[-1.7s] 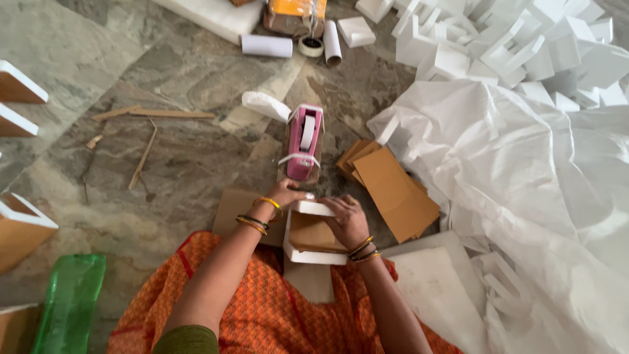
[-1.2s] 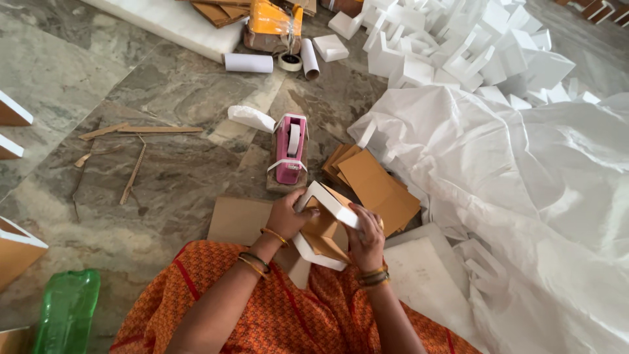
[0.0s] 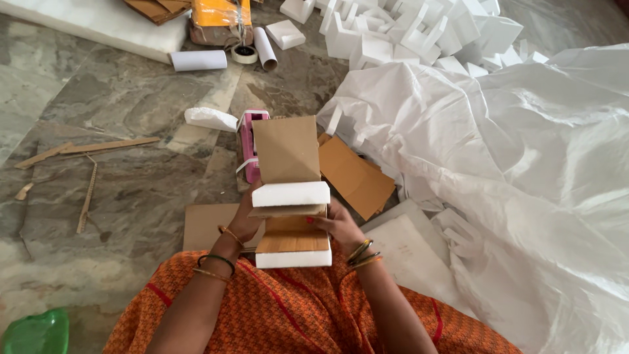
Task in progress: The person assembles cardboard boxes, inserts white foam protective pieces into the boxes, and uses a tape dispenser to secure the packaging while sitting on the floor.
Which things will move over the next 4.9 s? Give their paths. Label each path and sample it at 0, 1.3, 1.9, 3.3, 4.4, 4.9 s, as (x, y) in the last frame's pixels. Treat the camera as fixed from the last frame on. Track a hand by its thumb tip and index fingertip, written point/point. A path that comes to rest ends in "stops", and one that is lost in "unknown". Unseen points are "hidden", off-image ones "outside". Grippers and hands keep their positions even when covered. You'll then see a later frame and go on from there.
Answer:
U-shaped white foam piece with brown cardboard covering: (292, 218) (305, 243) (305, 232) (270, 225) (276, 214) (281, 213)
left hand: (280, 200)/(279, 176) (290, 217)/(293, 197) (291, 220)/(292, 200) (233, 178)/(251, 181) (265, 250)/(262, 229) (269, 245)/(264, 229)
right hand: (310, 221)/(308, 204) (321, 213)/(317, 188) (310, 216)/(308, 202) (277, 210)/(273, 194) (277, 197)/(275, 179) (286, 196)/(282, 178)

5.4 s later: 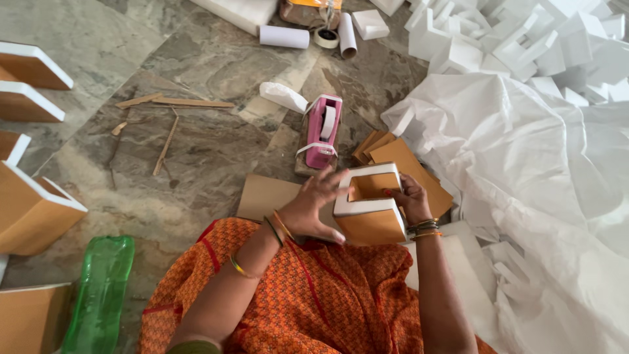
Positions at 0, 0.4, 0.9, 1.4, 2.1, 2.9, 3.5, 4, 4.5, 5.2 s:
U-shaped white foam piece with brown cardboard covering: (369, 204) (372, 213) (380, 192) (359, 201) (343, 224) (341, 217) (313, 203) stops
left hand: (341, 242)/(354, 188) (351, 250)/(353, 215) (352, 215)/(341, 168) (343, 204)/(340, 198) (343, 205)/(345, 184) (334, 213)/(329, 156) (317, 191)/(318, 167) (310, 184)/(314, 175) (316, 186)/(316, 173) (325, 188)/(319, 173)
right hand: (389, 193)/(391, 175) (387, 199)/(385, 182) (403, 186)/(407, 168) (384, 214)/(392, 194) (370, 230)/(367, 207) (356, 196)/(353, 184) (317, 194)/(316, 185) (345, 168)/(339, 161) (344, 174)/(342, 173) (321, 205)/(320, 200)

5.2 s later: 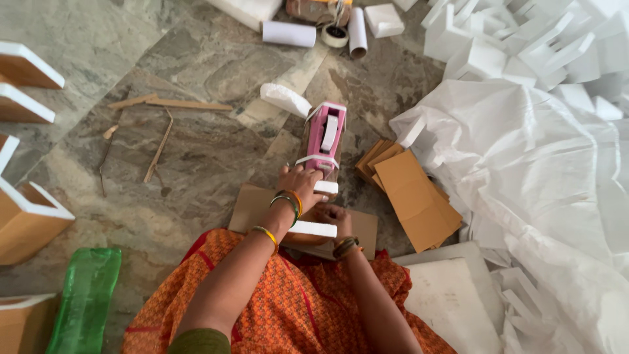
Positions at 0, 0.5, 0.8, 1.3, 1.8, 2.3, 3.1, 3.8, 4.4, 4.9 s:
U-shaped white foam piece with brown cardboard covering: (313, 209) (311, 216) (312, 216) (313, 215) (326, 214) (331, 209) (327, 215) (327, 215) (324, 222) (320, 228)
left hand: (325, 199)/(319, 183) (323, 201)/(317, 189) (318, 205)/(316, 188) (306, 196)/(316, 187) (322, 199)/(327, 189) (325, 167)/(319, 149) (327, 200)/(314, 175) (317, 202)/(307, 163) (327, 169)/(324, 175) (318, 188)/(317, 188)
right hand: (321, 212)/(320, 208) (329, 171)/(329, 176) (328, 186)/(321, 187) (322, 203)/(320, 187) (340, 210)/(342, 204) (334, 194)/(338, 177) (334, 198)/(340, 183) (334, 200)/(341, 186) (334, 204)/(339, 192) (331, 211)/(336, 198)

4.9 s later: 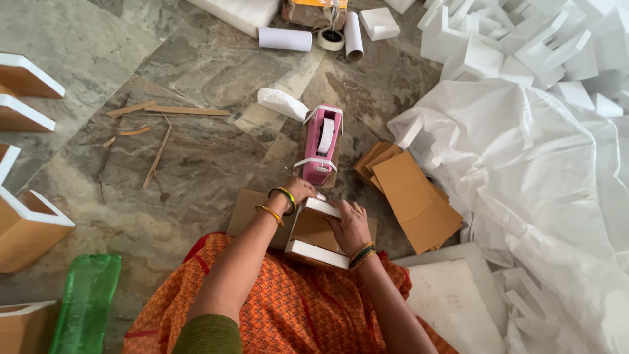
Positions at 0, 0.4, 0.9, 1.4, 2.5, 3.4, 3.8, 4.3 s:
U-shaped white foam piece with brown cardboard covering: (318, 233) (320, 235) (335, 213) (324, 209) (324, 205) (325, 211) (319, 219) (320, 227)
left hand: (317, 192)/(316, 192) (315, 192)/(312, 187) (317, 186)/(308, 188) (309, 193)/(313, 174) (314, 196)/(316, 173) (317, 202)/(313, 186) (314, 207)/(311, 190) (316, 213)/(313, 196)
right hand: (328, 215)/(332, 202) (332, 222)/(339, 211) (346, 233)/(369, 224) (361, 220)/(368, 201) (331, 208)/(324, 211) (317, 205)/(310, 208) (295, 239)/(294, 242) (330, 169)/(331, 178)

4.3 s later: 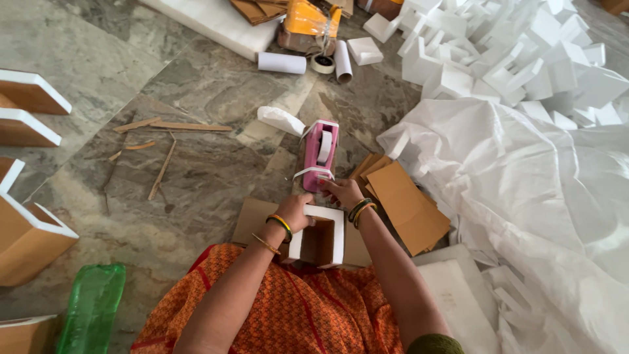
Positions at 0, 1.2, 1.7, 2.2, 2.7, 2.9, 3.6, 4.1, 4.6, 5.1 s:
U-shaped white foam piece with brown cardboard covering: (317, 236) (365, 241) (361, 262) (376, 271) hidden hidden hidden hidden hidden hidden
left hand: (314, 223)/(310, 206) (343, 227)/(335, 216) (349, 254)/(346, 228) (357, 256)/(355, 256) (321, 205)/(322, 206) (304, 202)/(305, 198) (280, 209)/(263, 190) (271, 226)/(257, 205) (273, 245)/(265, 230) (257, 243)/(252, 230)
right hand: (324, 181)/(325, 190) (376, 240)/(372, 221) (369, 256)/(364, 251) (385, 266)/(376, 261) (610, 346)/(603, 334) (556, 292)/(547, 281) (376, 234)/(389, 206) (370, 260)/(373, 267) (360, 269)/(365, 277) (510, 284)/(519, 277)

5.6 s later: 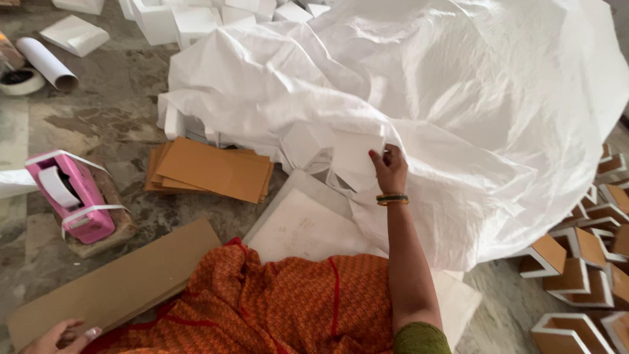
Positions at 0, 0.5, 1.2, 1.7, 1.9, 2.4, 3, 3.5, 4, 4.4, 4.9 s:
small flat white foam piece: (356, 157) (288, 250) (288, 250) (288, 250) (288, 250) (288, 252) hidden hidden hidden hidden hidden
bare white foam corner piece: hidden (344, 175) (306, 212) (217, 233) (158, 277) (40, 277) (79, 292) (163, 248) (141, 277) (145, 271) (146, 270)
left hand: (105, 322)/(84, 314) (96, 322)/(82, 306) (97, 325)/(76, 321) (123, 307)/(130, 269) (145, 299)/(123, 283) (29, 313)/outside (51, 307)/(7, 303) (31, 302)/(12, 297) (30, 317)/(25, 317) (55, 307)/(40, 302) (48, 304)/(32, 308)
right hand: (373, 155)/(381, 152) (343, 189)/(346, 184) (329, 178)/(321, 175) (214, 285)/(208, 270) outside/(147, 350) (297, 258)/(307, 228) outside (194, 247)/(204, 212) (164, 272)/(162, 226) (168, 265)/(170, 222) (169, 265)/(171, 222)

